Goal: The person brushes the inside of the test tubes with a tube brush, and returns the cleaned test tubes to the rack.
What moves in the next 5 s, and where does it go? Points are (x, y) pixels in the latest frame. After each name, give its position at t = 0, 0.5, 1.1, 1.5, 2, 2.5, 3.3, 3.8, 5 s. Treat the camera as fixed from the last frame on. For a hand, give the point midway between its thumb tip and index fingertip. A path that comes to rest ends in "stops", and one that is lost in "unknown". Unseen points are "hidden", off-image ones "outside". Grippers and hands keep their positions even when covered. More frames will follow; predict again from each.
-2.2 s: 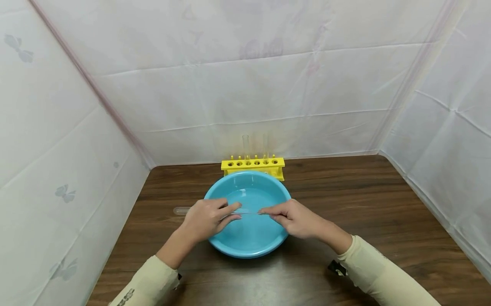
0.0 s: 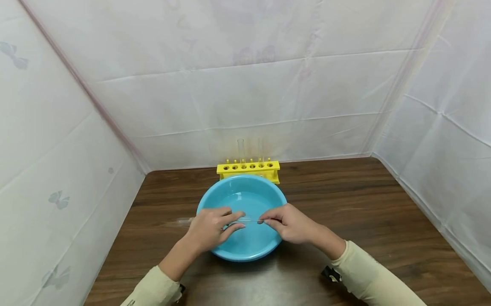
wire test tube brush with tan bristles: (227, 222) (225, 221) (224, 222) (227, 222) (241, 218) (249, 219) (257, 216) (269, 196) (252, 214)
clear glass test tube: (212, 222) (217, 221) (216, 222) (214, 221) (204, 219) (200, 222) (190, 222) (174, 216) (189, 194)
left hand: (238, 223) (243, 223) (240, 226) (237, 223) (228, 221) (225, 224) (214, 222) (200, 215) (197, 192)
right hand: (256, 223) (251, 226) (252, 229) (257, 228) (270, 223) (280, 221) (290, 219) (293, 207) (270, 213)

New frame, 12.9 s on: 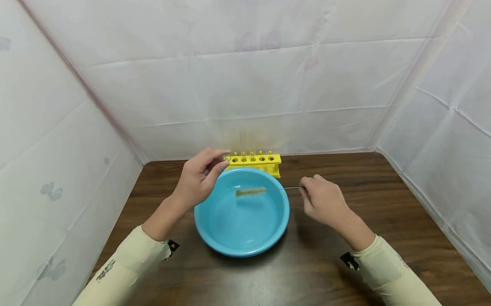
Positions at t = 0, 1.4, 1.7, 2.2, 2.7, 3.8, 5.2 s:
wire test tube brush with tan bristles: (269, 190) (272, 190) (269, 191) (270, 190) (271, 191) (252, 192) (221, 207)
clear glass test tube: (218, 163) (191, 193) (192, 193) (194, 191) (193, 193) (202, 195) (215, 207)
left hand: (222, 159) (222, 192) (226, 192) (227, 193) (225, 193) (236, 196) (249, 208)
right hand: (298, 192) (301, 198) (297, 199) (297, 196) (298, 198) (278, 196) (252, 210)

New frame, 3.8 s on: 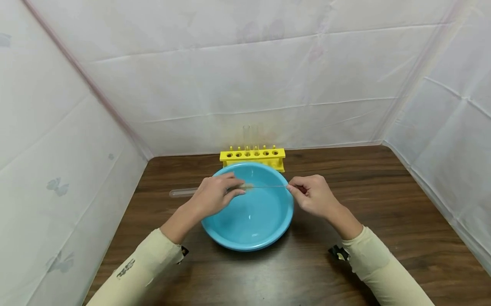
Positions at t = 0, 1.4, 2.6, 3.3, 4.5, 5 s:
wire test tube brush with tan bristles: (255, 187) (225, 202) (236, 200) (257, 199) (228, 202) (223, 204)
clear glass test tube: (206, 190) (219, 202) (209, 200) (202, 199) (216, 201) (218, 203)
left hand: (240, 191) (252, 203) (241, 204) (236, 201) (249, 205) (251, 207)
right hand: (282, 191) (255, 205) (263, 202) (284, 201) (258, 212) (253, 214)

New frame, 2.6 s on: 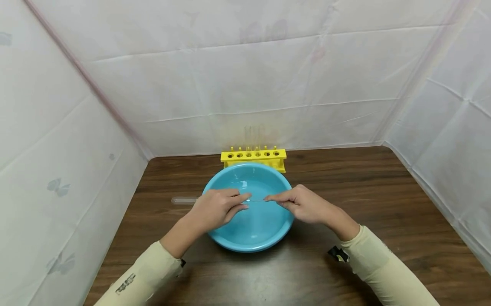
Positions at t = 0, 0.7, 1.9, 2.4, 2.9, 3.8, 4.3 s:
wire test tube brush with tan bristles: (238, 201) (258, 199) (229, 203) (225, 205) (227, 203) (249, 202) (252, 200)
clear glass test tube: (210, 201) (204, 200) (217, 202) (220, 204) (219, 203) (198, 205) (198, 199)
left hand: (243, 205) (237, 202) (250, 206) (253, 208) (251, 205) (229, 204) (231, 201)
right hand: (265, 203) (285, 202) (260, 213) (255, 215) (256, 209) (278, 207) (281, 210)

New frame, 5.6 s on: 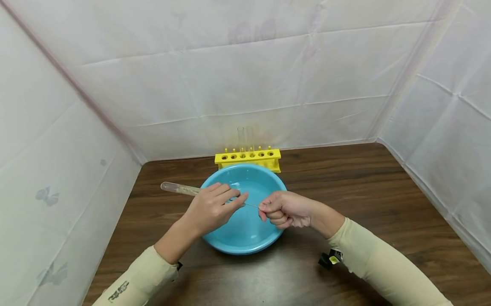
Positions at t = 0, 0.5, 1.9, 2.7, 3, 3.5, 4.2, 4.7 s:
wire test tube brush with tan bristles: (220, 197) (213, 198) (237, 202) (238, 202) (237, 203) (225, 203) (221, 202) (221, 208)
clear glass test tube: (201, 194) (201, 196) (198, 205) (202, 210) (205, 210) (213, 204) (214, 201) (211, 208)
left hand: (240, 202) (239, 200) (229, 206) (236, 207) (239, 205) (247, 204) (250, 206) (247, 211)
right hand: (256, 214) (247, 210) (265, 197) (263, 195) (264, 197) (254, 205) (251, 208) (251, 214)

